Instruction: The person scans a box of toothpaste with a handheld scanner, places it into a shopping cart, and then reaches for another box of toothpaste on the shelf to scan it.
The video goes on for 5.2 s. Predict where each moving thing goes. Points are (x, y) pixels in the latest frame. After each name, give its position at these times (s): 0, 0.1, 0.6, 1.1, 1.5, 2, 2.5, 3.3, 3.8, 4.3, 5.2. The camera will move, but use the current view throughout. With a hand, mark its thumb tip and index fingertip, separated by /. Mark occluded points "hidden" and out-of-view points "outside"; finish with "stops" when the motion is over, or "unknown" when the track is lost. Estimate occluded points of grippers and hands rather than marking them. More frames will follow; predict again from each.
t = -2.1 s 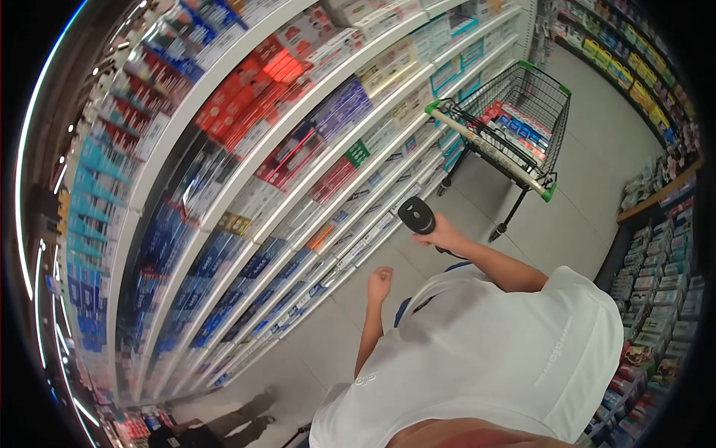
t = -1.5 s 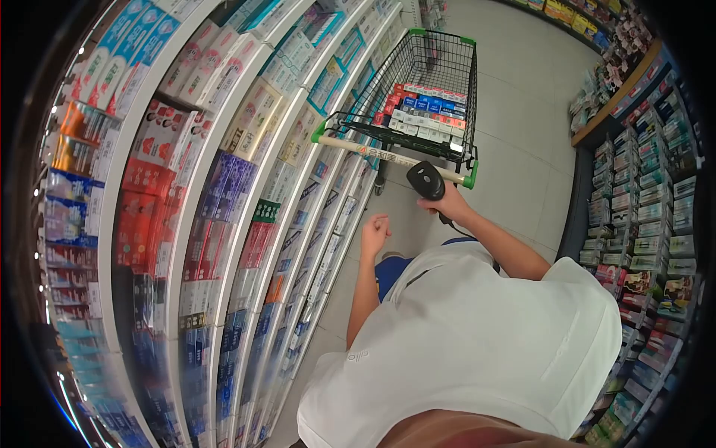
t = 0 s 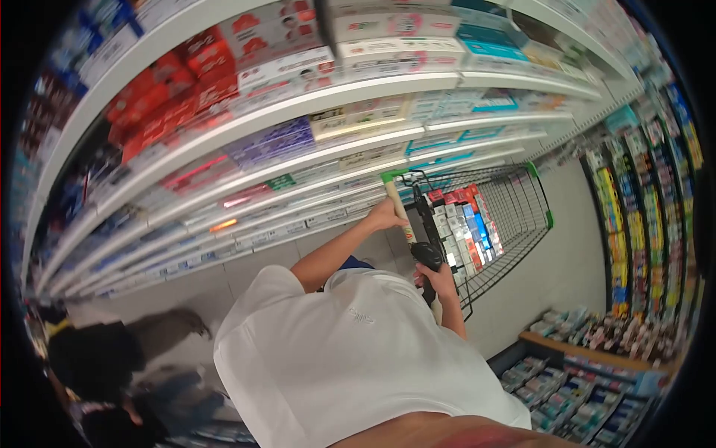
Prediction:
black handheld barcode scanner: (426, 258) (427, 255) (437, 242) (461, 241) (461, 221) (461, 223) (457, 219) (422, 210) (337, 231) (339, 225) (336, 244)
black wire shopping cart with green corners: (475, 230) (477, 225) (488, 224) (502, 229) (507, 213) stops
left hand: (406, 223)/(398, 216) (408, 224)/(399, 218) (428, 225)/(422, 218) (373, 256)/(367, 249) (351, 291)/(345, 292) (367, 344)/(363, 342) (363, 334)/(355, 343) (328, 282)/(325, 281) (324, 240)/(325, 235) (321, 235)/(322, 227) (321, 249)/(324, 243)
right hand: (417, 268)/(417, 269) (419, 264)/(418, 264) (428, 251)/(429, 253) (454, 247)/(452, 247) (459, 228)/(455, 230) (458, 230)/(455, 233) (452, 226)/(449, 228) (416, 221)/(415, 220) (335, 246)/(337, 243) (338, 242)/(341, 238) (336, 259)/(338, 255)

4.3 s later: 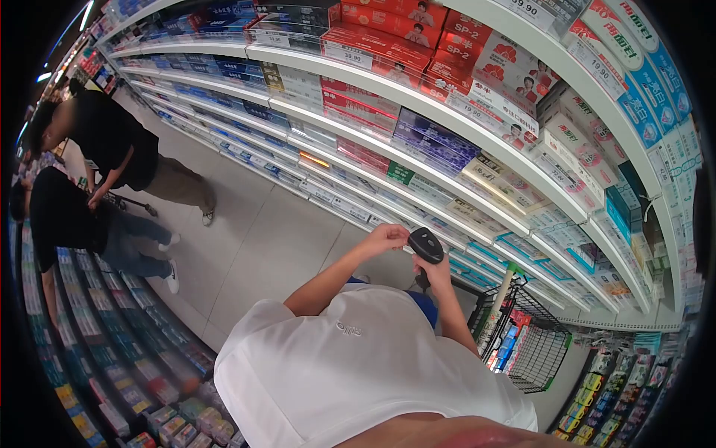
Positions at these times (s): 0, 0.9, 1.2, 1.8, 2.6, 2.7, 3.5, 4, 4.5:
black handheld barcode scanner: (425, 246) (411, 257) (412, 259) (413, 262) (404, 267) (403, 267) (412, 266) stops
left hand: (404, 241)/(409, 236) (394, 250)/(399, 248) (394, 252)/(399, 251) (395, 256)/(403, 253) (397, 253)/(398, 256) (396, 253)/(398, 256) (399, 257)/(401, 259) stops
right hand: (414, 258)/(416, 257) (400, 268)/(404, 267) (400, 270)/(403, 268) (402, 275)/(406, 271) (394, 279)/(399, 276) (393, 280)/(397, 275) (399, 278)/(403, 273) stops

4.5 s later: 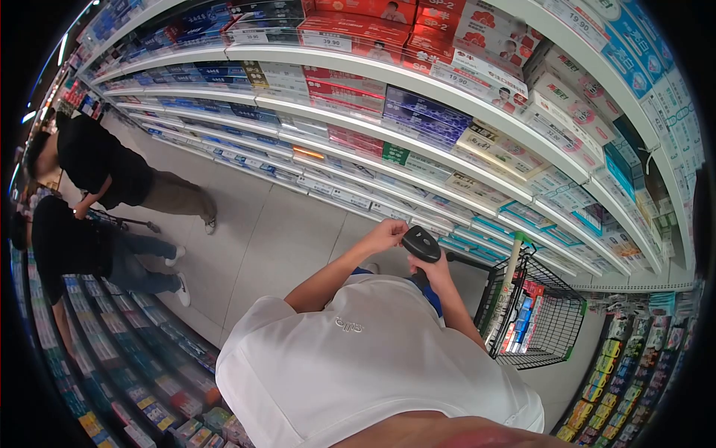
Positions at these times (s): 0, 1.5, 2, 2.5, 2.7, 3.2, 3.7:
left hand: (407, 236)/(407, 238) (407, 225)/(405, 227) (410, 229)/(407, 230) (410, 227)/(406, 229) (410, 227)/(406, 229) (409, 225)/(404, 228) (425, 210)/(420, 214)
right hand: (409, 259)/(413, 253) (411, 259)/(412, 256) (417, 258)/(417, 253) (414, 261)/(414, 257) (410, 263)/(412, 257) (407, 263)/(408, 257) (418, 247)/(420, 243)

